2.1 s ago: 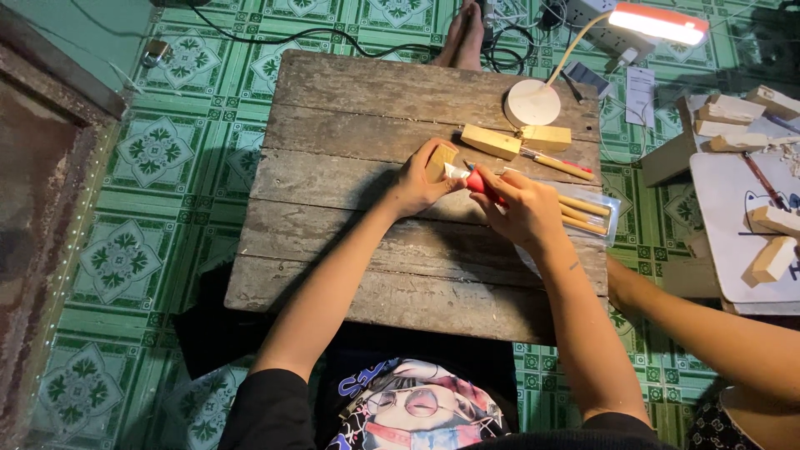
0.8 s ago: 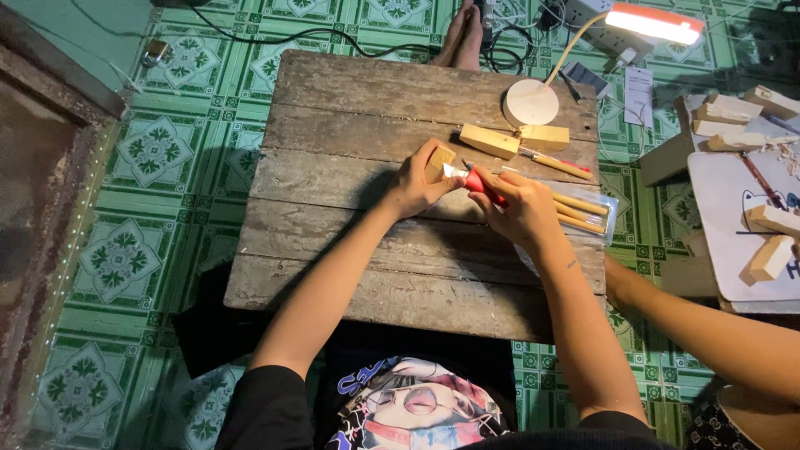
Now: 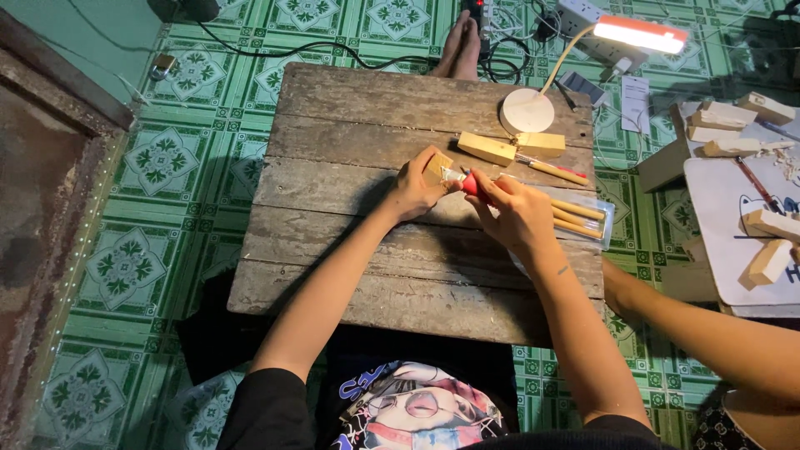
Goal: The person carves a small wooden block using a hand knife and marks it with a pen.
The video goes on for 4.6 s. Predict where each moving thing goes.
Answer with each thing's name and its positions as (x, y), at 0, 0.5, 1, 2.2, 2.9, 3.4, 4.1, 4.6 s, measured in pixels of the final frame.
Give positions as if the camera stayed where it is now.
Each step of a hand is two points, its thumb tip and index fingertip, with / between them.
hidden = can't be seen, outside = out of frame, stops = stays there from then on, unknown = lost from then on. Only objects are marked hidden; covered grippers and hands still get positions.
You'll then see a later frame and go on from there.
small wooden block: (436, 167) (435, 166) (435, 166) (437, 166) (439, 170) (439, 170) (433, 175) (429, 182)
red-handled carving knife: (471, 185) (472, 185) (471, 186) (472, 185) (474, 182) (487, 173) stops
left hand: (462, 182)/(445, 169) (462, 183)/(445, 167) (463, 182)/(446, 169) (462, 186)/(447, 168) (466, 177)/(445, 171) (463, 180)/(446, 177) (459, 188)/(453, 166) (417, 146)/(459, 162)
right hand: (472, 199)/(472, 174) (471, 200)/(472, 173) (472, 200)/(469, 175) (474, 200)/(473, 175) (476, 197)/(474, 172) (483, 184)/(489, 157) stops

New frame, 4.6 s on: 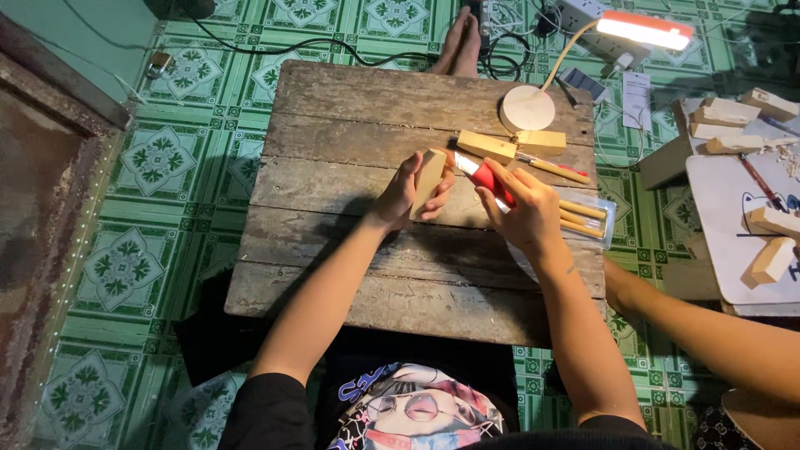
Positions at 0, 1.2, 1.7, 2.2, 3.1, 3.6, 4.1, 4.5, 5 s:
red-handled carving knife: (484, 176) (472, 184) (480, 178) (482, 195) (478, 204) (478, 204) (482, 195) (474, 204) (477, 202)
left hand: (415, 146)/(458, 161) (466, 187)/(442, 178) (464, 184)/(447, 178) (461, 205)/(462, 176) (462, 213)/(442, 192) (460, 213)/(439, 192) (461, 207)/(441, 197) (461, 214)/(437, 192) (463, 212)/(440, 190)
right hand: (481, 188)/(485, 162) (474, 199)/(474, 174) (479, 189)/(483, 164) (488, 208)/(480, 184) (484, 218)/(478, 196) (485, 217)/(478, 196) (489, 208)/(481, 184) (480, 217)/(474, 195) (485, 214)/(478, 195)

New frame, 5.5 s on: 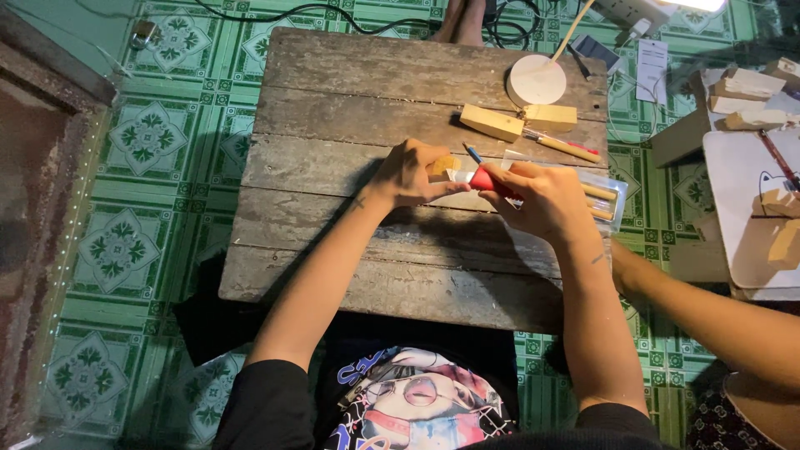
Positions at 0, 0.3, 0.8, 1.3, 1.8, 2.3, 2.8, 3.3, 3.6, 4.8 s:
small wooden block: (442, 165) (442, 172) (443, 166) (444, 166) (444, 166) (448, 167) (443, 169) (447, 165) (445, 167) (441, 147)
red-handled carving knife: (481, 180) (483, 176) (480, 179) (482, 183) (482, 183) (486, 182) (488, 174) (487, 179) (485, 180) (492, 160)
left hand: (465, 191)/(436, 174) (468, 187)/(437, 177) (465, 188)/(436, 174) (467, 193)/(439, 171) (466, 192)/(439, 171) (469, 189)/(441, 175) (467, 190)/(437, 175) (467, 187)/(437, 173) (468, 185)/(438, 176) (460, 160)/(438, 143)
right hand: (488, 193)/(483, 173) (489, 187)/(484, 166) (488, 192)/(481, 169) (489, 195)/(483, 175) (489, 196)/(483, 176) (492, 193)/(485, 175) (493, 188)/(486, 166) (492, 192)/(485, 173) (492, 192)/(485, 172) (489, 172)/(490, 140)

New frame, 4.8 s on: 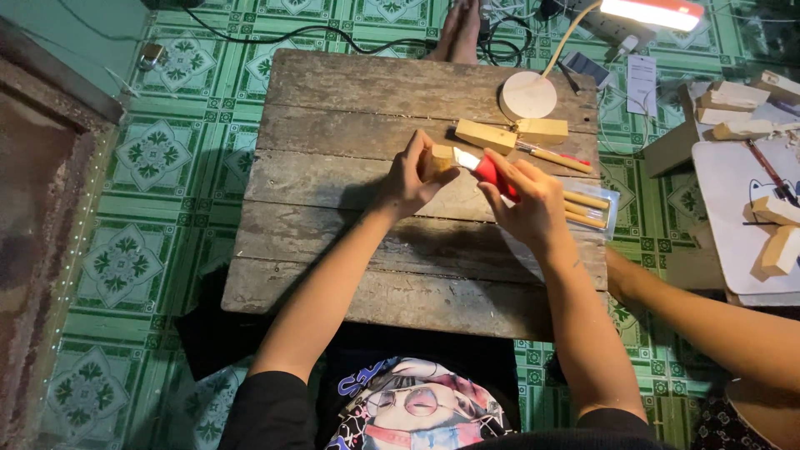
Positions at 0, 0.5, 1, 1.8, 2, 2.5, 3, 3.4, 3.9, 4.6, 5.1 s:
small wooden block: (438, 160) (430, 165) (428, 168) (428, 170) (427, 170) (428, 169) (425, 170) (423, 168) (372, 168) (435, 163) (441, 164)
red-handled carving knife: (486, 171) (469, 174) (458, 188) (458, 191) (458, 191) (456, 190) (456, 188) (463, 181) (439, 179) (481, 165) (477, 173)
left hand: (456, 172)/(435, 156) (455, 177)/(453, 146) (450, 187)/(445, 167) (451, 185)/(441, 172) (452, 190)/(439, 176) (449, 186)/(439, 174) (449, 184)/(439, 181) (455, 177)/(437, 182) (397, 165)/(391, 188) (453, 165)/(454, 164) (455, 177)/(464, 162)
right hand: (483, 183)/(484, 152) (465, 186)/(470, 153) (455, 200)/(454, 167) (456, 204)/(454, 173) (457, 204)/(453, 175) (456, 203)/(455, 173) (453, 202)/(457, 170) (458, 193)/(466, 162) (431, 190)/(436, 160) (478, 177)/(482, 152) (476, 187)/(475, 160)

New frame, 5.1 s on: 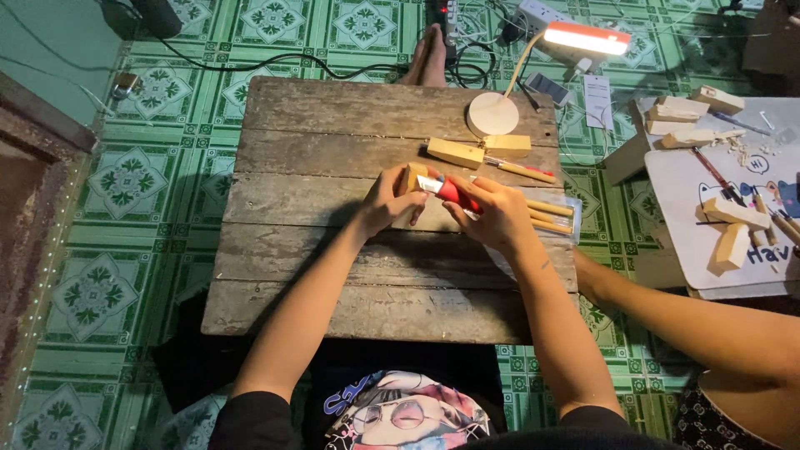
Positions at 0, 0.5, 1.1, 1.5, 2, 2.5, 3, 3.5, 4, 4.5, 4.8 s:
left hand: (428, 195)/(436, 181) (437, 203)/(437, 180) (436, 191)/(429, 179) (434, 183)/(424, 180) (437, 193)/(428, 180) (437, 187)/(428, 178) (437, 180)/(418, 186) (438, 192)/(429, 182) (435, 189)/(430, 181) (438, 189)/(424, 182) (437, 195)/(431, 181)

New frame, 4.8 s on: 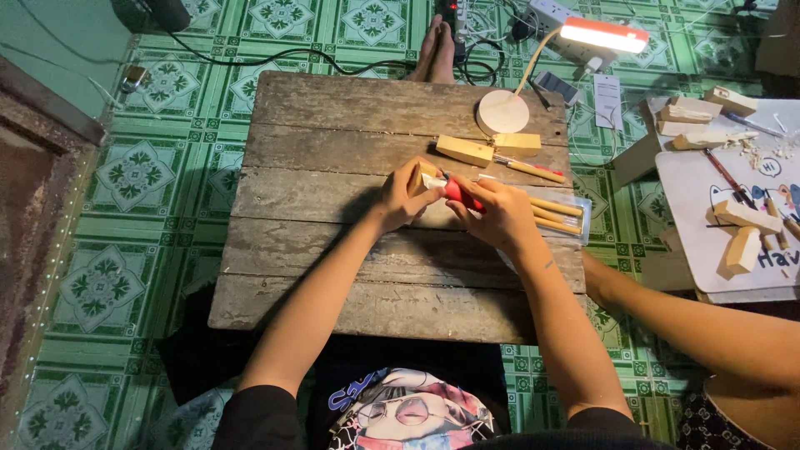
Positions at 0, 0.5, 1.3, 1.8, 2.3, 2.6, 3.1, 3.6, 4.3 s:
left hand: (446, 193)/(440, 179) (442, 177)/(428, 183) (451, 206)/(440, 181) (449, 193)/(431, 182) (442, 180)/(424, 183) (447, 188)/(424, 179) (446, 189)/(435, 179) (448, 192)/(430, 174) (449, 188)/(427, 178)

